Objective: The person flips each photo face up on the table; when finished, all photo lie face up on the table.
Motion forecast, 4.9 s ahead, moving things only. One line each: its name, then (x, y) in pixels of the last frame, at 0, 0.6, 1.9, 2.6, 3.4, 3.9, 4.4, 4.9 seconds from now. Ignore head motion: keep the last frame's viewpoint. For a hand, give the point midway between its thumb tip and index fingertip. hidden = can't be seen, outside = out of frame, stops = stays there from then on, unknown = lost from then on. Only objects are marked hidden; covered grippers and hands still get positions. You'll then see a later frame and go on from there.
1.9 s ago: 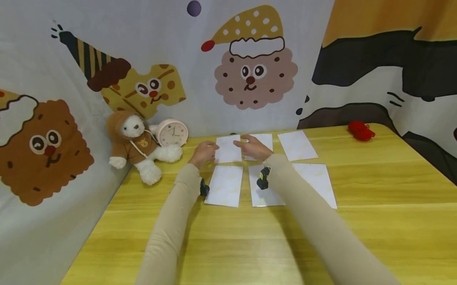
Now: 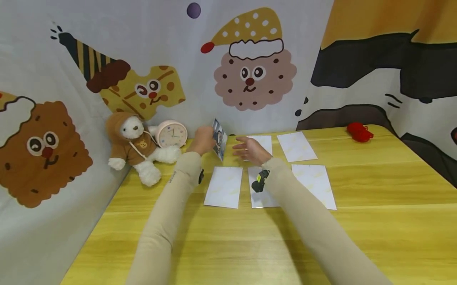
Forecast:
photo of person in dark suit: (220, 140) (227, 136) (224, 150) (226, 149) (222, 147) stops
photo of seated person indoors: (263, 143) (263, 143) (263, 143) (263, 143) (259, 147) (260, 146) (256, 138) (253, 136)
left hand: (215, 138) (216, 139) (215, 157) (216, 145) (250, 149) (250, 145) (246, 138) (254, 133)
right hand: (240, 139) (238, 140) (235, 156) (239, 139) (266, 146) (260, 147) (252, 141) (255, 132)

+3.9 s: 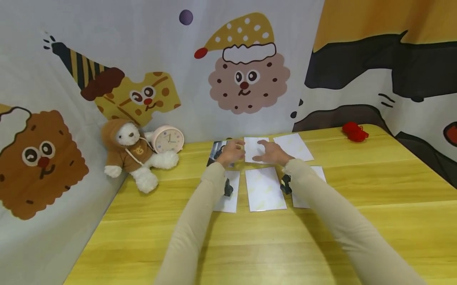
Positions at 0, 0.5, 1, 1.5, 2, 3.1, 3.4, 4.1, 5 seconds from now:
photo of seated person indoors: (256, 150) (252, 142) (248, 140) (247, 136) (249, 134) (255, 149) (253, 150) stops
orange sunset photo: (295, 146) (295, 146) (295, 146) (295, 146) (295, 146) (295, 146) (295, 146) (289, 150) (280, 140)
left hand: (246, 148) (243, 142) (250, 136) (257, 139) (244, 141) (246, 159) (246, 160) (268, 140) (279, 142)
right hand: (257, 150) (248, 144) (251, 135) (255, 133) (263, 132) (266, 150) (266, 152) (288, 143) (283, 141)

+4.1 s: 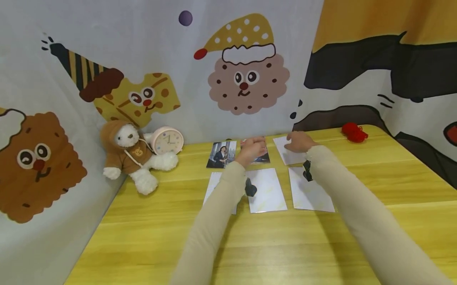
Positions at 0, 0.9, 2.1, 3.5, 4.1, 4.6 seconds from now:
orange sunset photo: (289, 150) (281, 141) (279, 134) (284, 147) stops
left hand: (268, 141) (279, 143) (270, 137) (278, 161) (276, 161) (243, 148)
right hand: (288, 143) (283, 142) (289, 132) (295, 150) (295, 151) (293, 142)

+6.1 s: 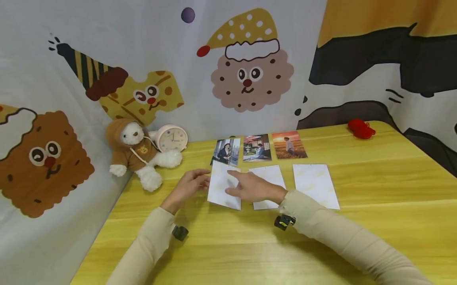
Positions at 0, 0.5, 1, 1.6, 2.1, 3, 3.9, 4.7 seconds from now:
dark gym photo: (225, 185) (224, 179) (223, 176) (219, 172) (221, 183) (220, 188) (220, 188) (219, 184)
left hand: (209, 174) (219, 168) (228, 165) (212, 174) (214, 185) (214, 192) (214, 191) (230, 182)
right hand: (226, 180) (218, 173) (224, 162) (232, 165) (231, 178) (230, 186) (231, 197) (244, 181)

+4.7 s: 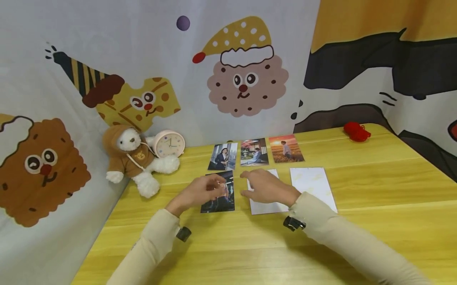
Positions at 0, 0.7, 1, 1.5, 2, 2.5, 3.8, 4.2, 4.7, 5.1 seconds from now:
photo of person with motorcycle: (267, 195) (264, 195) (263, 194) (260, 189) (251, 185) (250, 176) (257, 190) stops
left hand: (227, 186) (248, 192) (246, 188) (248, 179) (253, 170) (254, 171) (248, 193) stops
right hand: (241, 186) (263, 192) (258, 189) (250, 181) (254, 165) (262, 159) (267, 187) (265, 189) stops

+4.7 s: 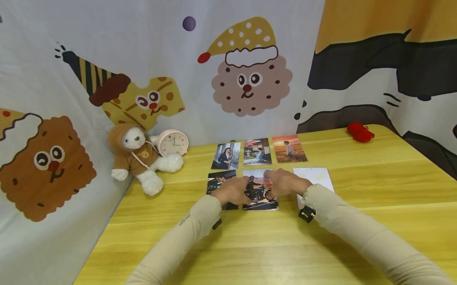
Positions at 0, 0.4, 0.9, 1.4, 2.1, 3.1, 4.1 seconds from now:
green forest photo: (315, 180) (315, 180) (315, 180) (312, 188) (301, 187) (286, 171) (285, 170)
left hand: (252, 192) (252, 191) (276, 182) (297, 189) (299, 184) (300, 171) (279, 175)
right hand: (267, 189) (266, 187) (284, 177) (319, 185) (304, 186) (298, 162) (304, 163)

